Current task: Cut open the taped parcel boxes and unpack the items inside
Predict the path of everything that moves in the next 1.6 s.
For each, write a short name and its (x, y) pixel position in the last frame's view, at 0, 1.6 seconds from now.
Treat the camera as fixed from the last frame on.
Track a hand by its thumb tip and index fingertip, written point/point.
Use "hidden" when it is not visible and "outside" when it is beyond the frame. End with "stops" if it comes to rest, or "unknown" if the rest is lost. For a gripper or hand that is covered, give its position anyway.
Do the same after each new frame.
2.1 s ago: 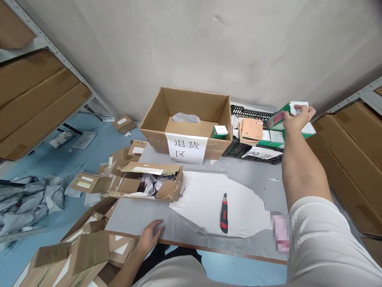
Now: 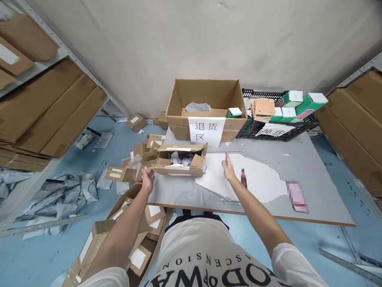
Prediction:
long cardboard box with crumpled packing paper: (178, 160) (125, 160)
left hand: (141, 171)/(154, 167) (102, 179)/(119, 172)
right hand: (222, 160)/(225, 151) (143, 146)/(151, 144)

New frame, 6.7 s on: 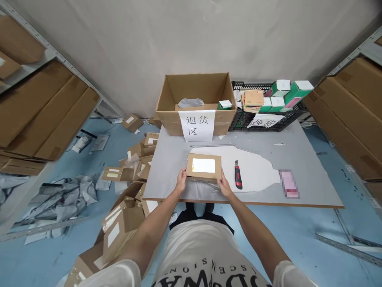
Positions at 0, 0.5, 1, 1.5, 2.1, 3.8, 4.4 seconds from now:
right hand: (217, 180)/(220, 168) (215, 182)/(219, 170) (240, 178)/(247, 169) (283, 186)/(295, 186) (280, 186)/(290, 186) (214, 185)/(219, 170) (216, 183)/(218, 171)

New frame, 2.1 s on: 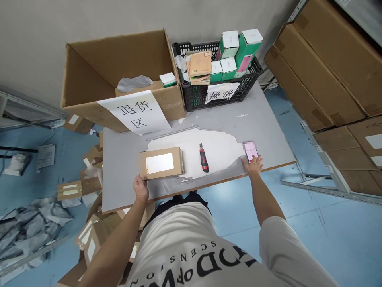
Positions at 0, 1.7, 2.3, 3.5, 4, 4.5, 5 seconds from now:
left hand: (139, 174)/(143, 175) (136, 183)/(143, 171) (133, 180)/(144, 172) (136, 166)/(143, 167) (132, 162)/(144, 165) (139, 179)/(144, 172) (130, 169)/(133, 176)
right hand: (243, 159)/(253, 156) (175, 180)/(178, 162) (177, 177)/(178, 163) (168, 160)/(172, 165) (172, 155)/(174, 160) (174, 174)/(178, 159) (172, 161)/(175, 162)

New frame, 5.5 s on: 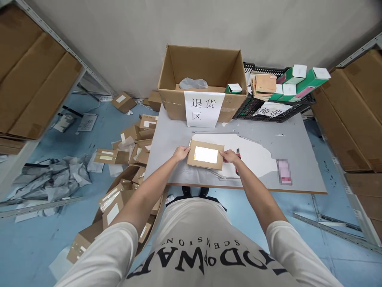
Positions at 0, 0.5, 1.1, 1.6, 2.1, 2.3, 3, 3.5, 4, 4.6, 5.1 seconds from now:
red and black utility knife: (238, 159) (238, 159) (238, 159) (238, 159) (238, 159) (238, 159) (244, 157) (201, 162) (192, 162) (195, 160) (196, 160)
left hand: (192, 148)/(189, 155) (192, 166)/(190, 155) (191, 156)/(189, 161) (194, 148)/(188, 156) stops
right hand: (217, 153)/(220, 158) (219, 169)/(225, 156) (220, 163)/(219, 159) (218, 154)/(223, 158) (226, 150)/(225, 154) (236, 158)/(240, 157) (239, 163)/(243, 157) (213, 155)/(206, 147) (207, 155)/(201, 148) stops

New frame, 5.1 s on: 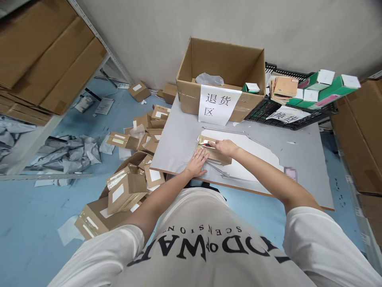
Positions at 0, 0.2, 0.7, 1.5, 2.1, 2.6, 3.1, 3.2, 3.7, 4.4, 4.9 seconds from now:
red and black utility knife: (212, 144) (213, 145) (227, 149) (261, 160) (264, 168) (261, 163) (261, 160) (261, 159) (261, 163) (258, 176) (256, 154)
left hand: (207, 172)/(209, 154) (207, 172)/(209, 154) (207, 172)/(209, 154) (207, 173)/(209, 154) (206, 162)/(208, 137) (206, 161)/(209, 137) (207, 159)/(209, 137) (208, 159)/(209, 137) (208, 159)/(209, 137) (207, 160)/(209, 137) (194, 131)/(199, 136)
right hand: (217, 148)/(209, 143) (216, 149)/(209, 144) (231, 152)/(222, 149) (257, 163)/(247, 156) (243, 169)/(243, 160) (243, 165)/(242, 157) (245, 165)/(242, 157) (245, 167)/(242, 159) (245, 171)/(242, 162) (246, 181)/(245, 172) (243, 158)/(241, 157)

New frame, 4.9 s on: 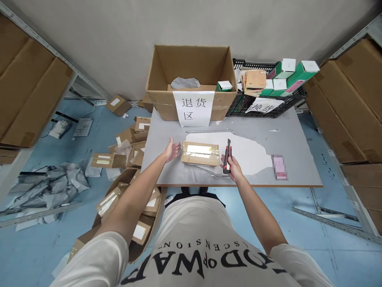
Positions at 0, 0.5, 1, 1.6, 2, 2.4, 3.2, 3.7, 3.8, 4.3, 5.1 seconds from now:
red and black utility knife: (227, 157) (223, 152) (220, 137) (209, 132) (216, 129) (218, 156) (211, 140) (198, 135) (198, 134) (226, 141) (225, 162)
left hand: (174, 139)/(182, 143) (174, 141)/(189, 147) (170, 154)/(186, 151) (169, 167)/(186, 160) (165, 159)/(178, 161) (176, 137)/(189, 145) (177, 153)/(193, 154) (182, 161)/(196, 157) (182, 161)/(197, 158) (194, 161)/(191, 148) (196, 162)/(192, 140)
right hand: (228, 157)/(226, 156) (223, 151)/(222, 151) (219, 137)/(217, 136) (207, 131)/(206, 131) (214, 129)/(214, 129) (218, 155)/(218, 154) (208, 139)/(208, 138) (194, 135)/(194, 135) (194, 136)/(194, 135) (224, 141)/(224, 141) (224, 161)/(222, 160)

